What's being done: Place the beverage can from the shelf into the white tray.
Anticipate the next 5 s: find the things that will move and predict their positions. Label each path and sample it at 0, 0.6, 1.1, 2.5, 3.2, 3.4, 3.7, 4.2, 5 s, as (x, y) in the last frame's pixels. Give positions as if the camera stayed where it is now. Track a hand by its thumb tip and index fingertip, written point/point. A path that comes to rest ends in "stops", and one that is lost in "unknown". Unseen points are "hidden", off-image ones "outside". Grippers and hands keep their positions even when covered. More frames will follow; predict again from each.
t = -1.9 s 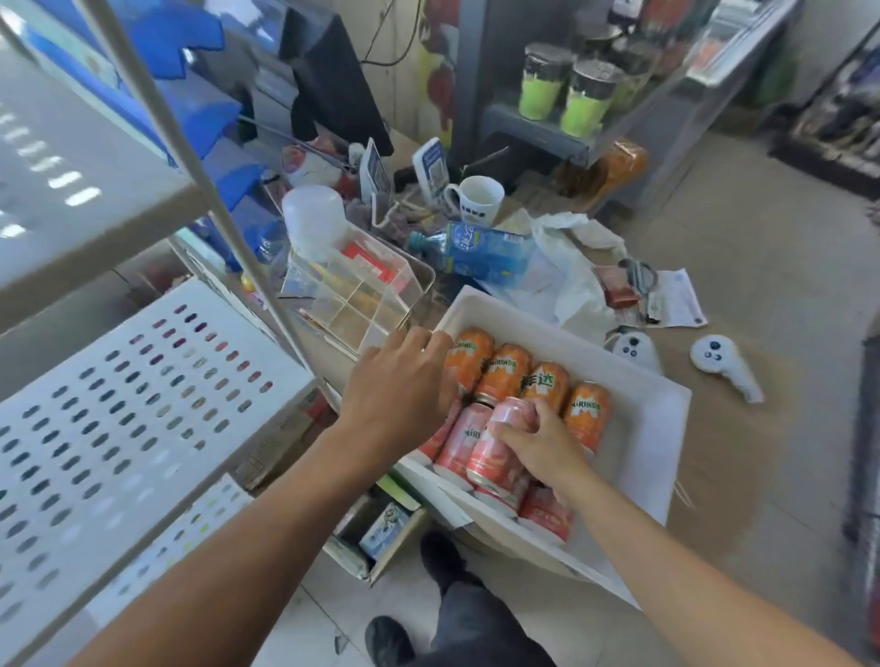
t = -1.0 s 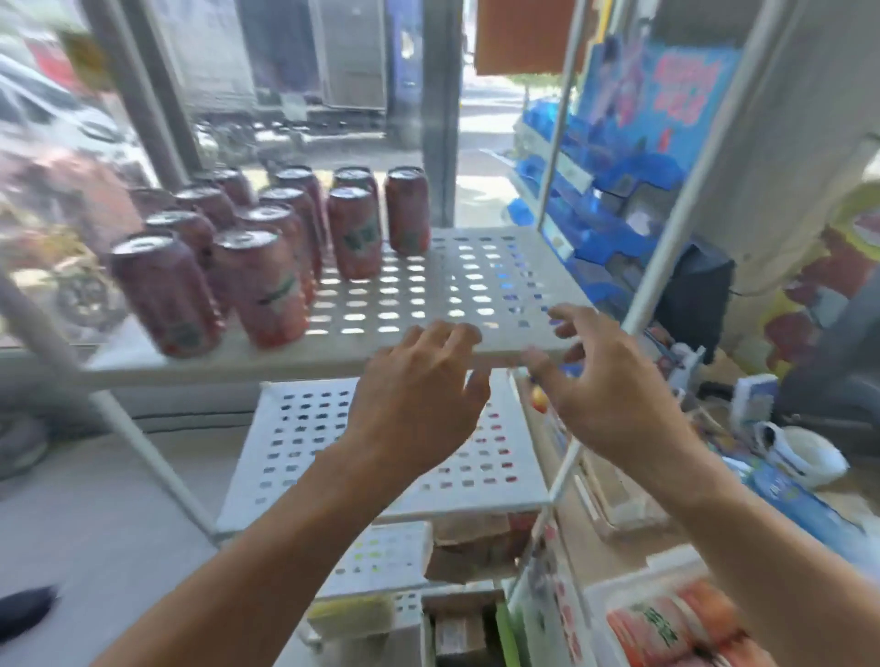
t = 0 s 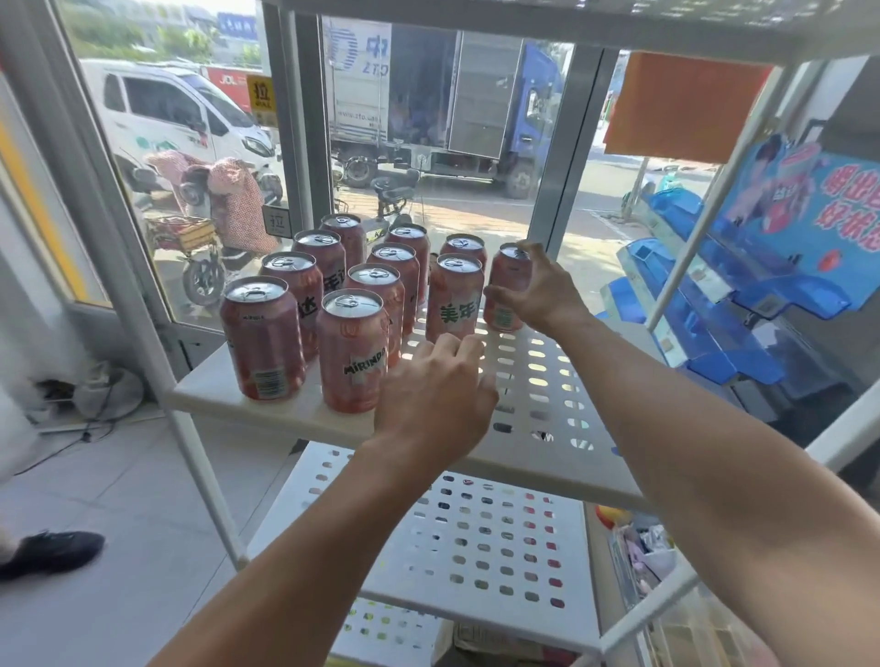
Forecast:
pink Mirinda can: (509, 287) (573, 359) outside outside stops
pink Mirinda can: (454, 297) (454, 297) (454, 297) (454, 297) (454, 297) (451, 303) (465, 309) (575, 409) outside
left hand: (488, 364)/(477, 340) (508, 401)/(501, 371) outside (687, 611)/(676, 562) (490, 402)/(478, 368) (475, 397)/(465, 362) (469, 397)/(460, 369) (598, 473)/(565, 404) outside
right hand: (487, 289)/(514, 252) (562, 358)/(593, 311) outside (759, 666)/(782, 643) (453, 295)/(483, 243) (433, 303)/(463, 258) (444, 310)/(478, 275) (566, 403)/(627, 329) outside

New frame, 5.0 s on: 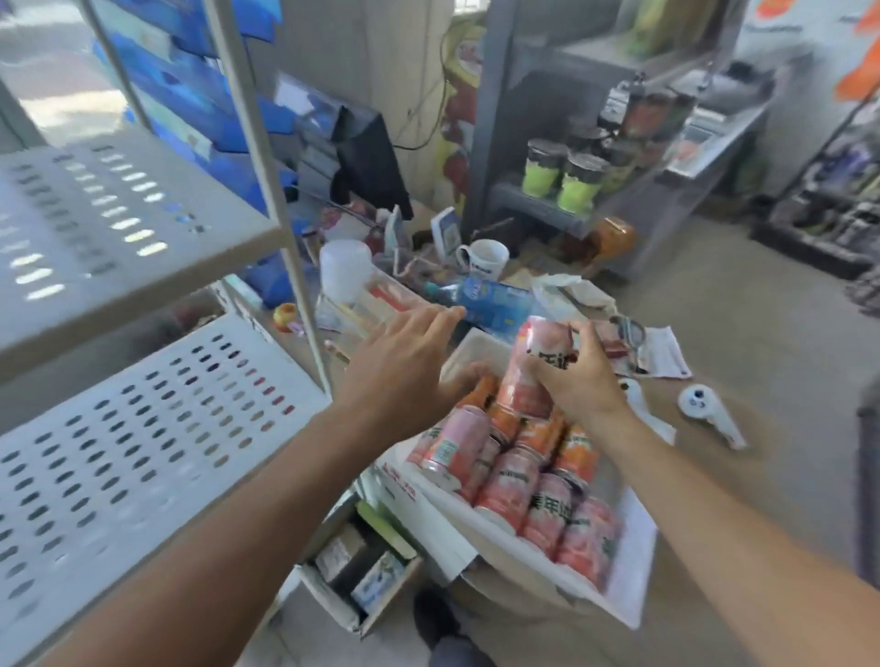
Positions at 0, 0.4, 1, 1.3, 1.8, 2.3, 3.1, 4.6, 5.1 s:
pink Mirinda can: (535, 366) (536, 411) (536, 425) (536, 425) hidden hidden hidden (536, 431) (536, 431)
pink Mirinda can: outside outside outside outside outside outside outside (604, 426) (599, 451)
left hand: (489, 363)/(464, 303) (511, 375)/(493, 329) (486, 358)/(467, 317) (467, 360)/(450, 322) (305, 316)/(284, 287) outside outside (518, 356)/(501, 306) (496, 357)/(482, 313)
right hand: (518, 361)/(549, 332) (525, 390)/(549, 382) (520, 407)/(558, 398) (524, 414)/(554, 396) (344, 317)/(353, 270) outside outside (584, 413)/(612, 410) (581, 426)/(621, 445)

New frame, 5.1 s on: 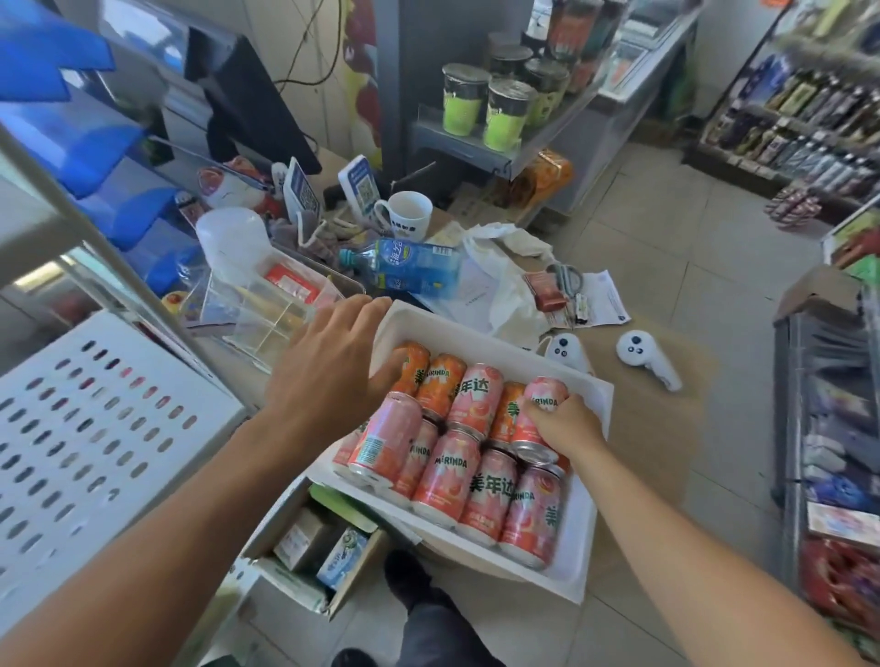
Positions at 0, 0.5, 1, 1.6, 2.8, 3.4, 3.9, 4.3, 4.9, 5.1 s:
pink Mirinda can: hidden hidden hidden hidden (201, 319) (420, 354) (418, 369) stops
left hand: (404, 349)/(385, 295) (268, 330)/(230, 271) outside unknown
right hand: (518, 397)/(560, 408) (358, 343)/(380, 281) outside unknown

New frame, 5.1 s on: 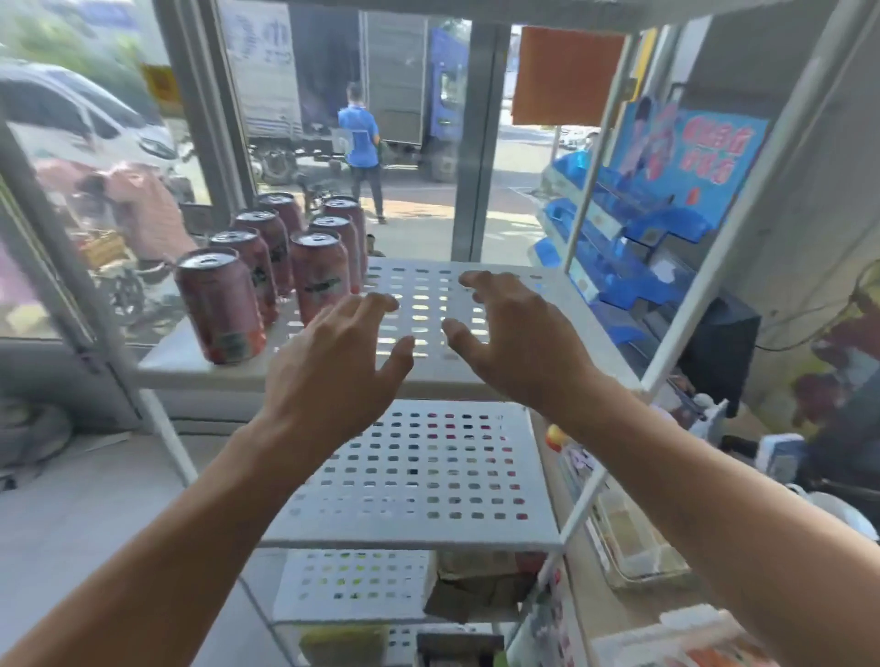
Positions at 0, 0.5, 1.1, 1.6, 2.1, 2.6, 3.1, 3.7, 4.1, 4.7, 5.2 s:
pink Mirinda can: (322, 276) (315, 277) (356, 298) (599, 430) outside outside outside outside stops
pink Mirinda can: (338, 239) (338, 239) (338, 239) (338, 239) (338, 239) (338, 239) (338, 239) (338, 239) (338, 239) (330, 253) (347, 258)
left hand: (405, 331)/(389, 298) (300, 322)/(283, 292) (371, 338)/(330, 278) (616, 477)/(594, 419) (837, 656)/(817, 590) outside/(851, 622) (827, 609)/(811, 570) (588, 368)/(577, 341) (407, 295)/(394, 273) (335, 288)/(319, 274) (332, 291)/(312, 265)
right hand: (441, 317)/(455, 271) (303, 283)/(327, 229) (351, 296)/(375, 226) (590, 449)/(614, 407) outside outside outside (621, 385)/(650, 336) (433, 279)/(452, 227) (318, 256)/(334, 203) (342, 257)/(359, 219)

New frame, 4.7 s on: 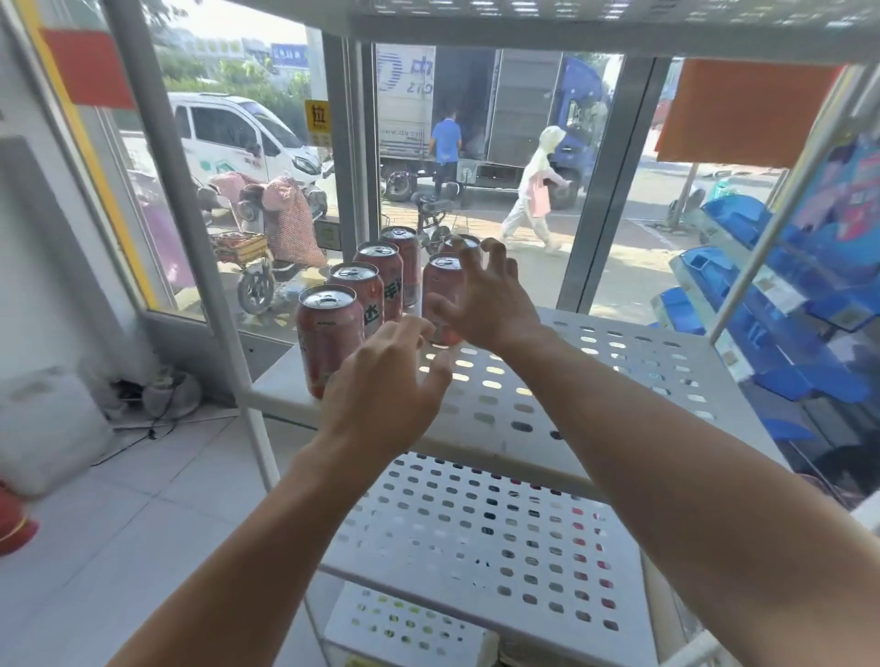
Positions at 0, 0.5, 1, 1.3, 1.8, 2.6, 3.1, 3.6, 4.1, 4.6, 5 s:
pink Mirinda can: (443, 297) (463, 309) (563, 389) (751, 561) outside outside outside outside stops
left hand: (447, 347)/(431, 326) (442, 349)/(426, 317) (591, 458)/(555, 388) outside/(742, 524) outside outside outside outside (762, 541)/(743, 477) (468, 363)/(453, 334) (472, 311)/(459, 294)
right hand: (431, 299)/(455, 245) (456, 308)/(481, 269) (543, 400)/(577, 334) (728, 571)/(752, 523) outside outside outside outside (787, 568)/(830, 491) (503, 348)/(528, 292) (463, 282)/(479, 229)

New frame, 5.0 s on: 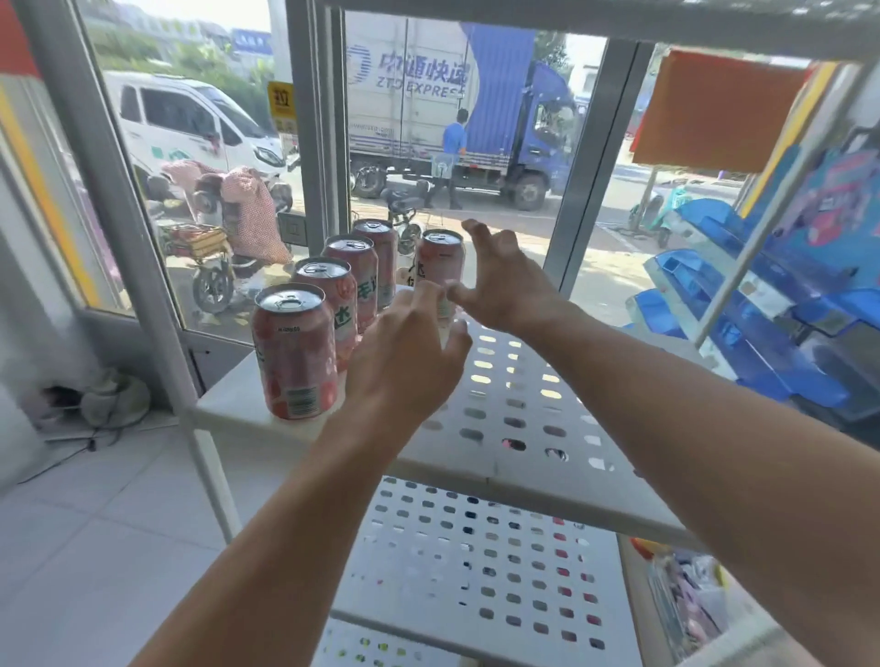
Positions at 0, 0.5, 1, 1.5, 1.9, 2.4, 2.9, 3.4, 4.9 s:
pink Mirinda can: (439, 271) (437, 271) (467, 274) (546, 352) (757, 520) outside outside outside hidden
left hand: (461, 315)/(444, 296) (461, 298)/(443, 277) (464, 303)/(438, 263) (572, 418)/(543, 351) outside/(748, 496) outside outside outside (276, 401)/(265, 365)
right hand: (447, 282)/(464, 224) (420, 270)/(450, 233) (454, 253)/(473, 224) (556, 325)/(589, 257) (702, 568)/(799, 513) outside outside outside (328, 409)/(376, 274)

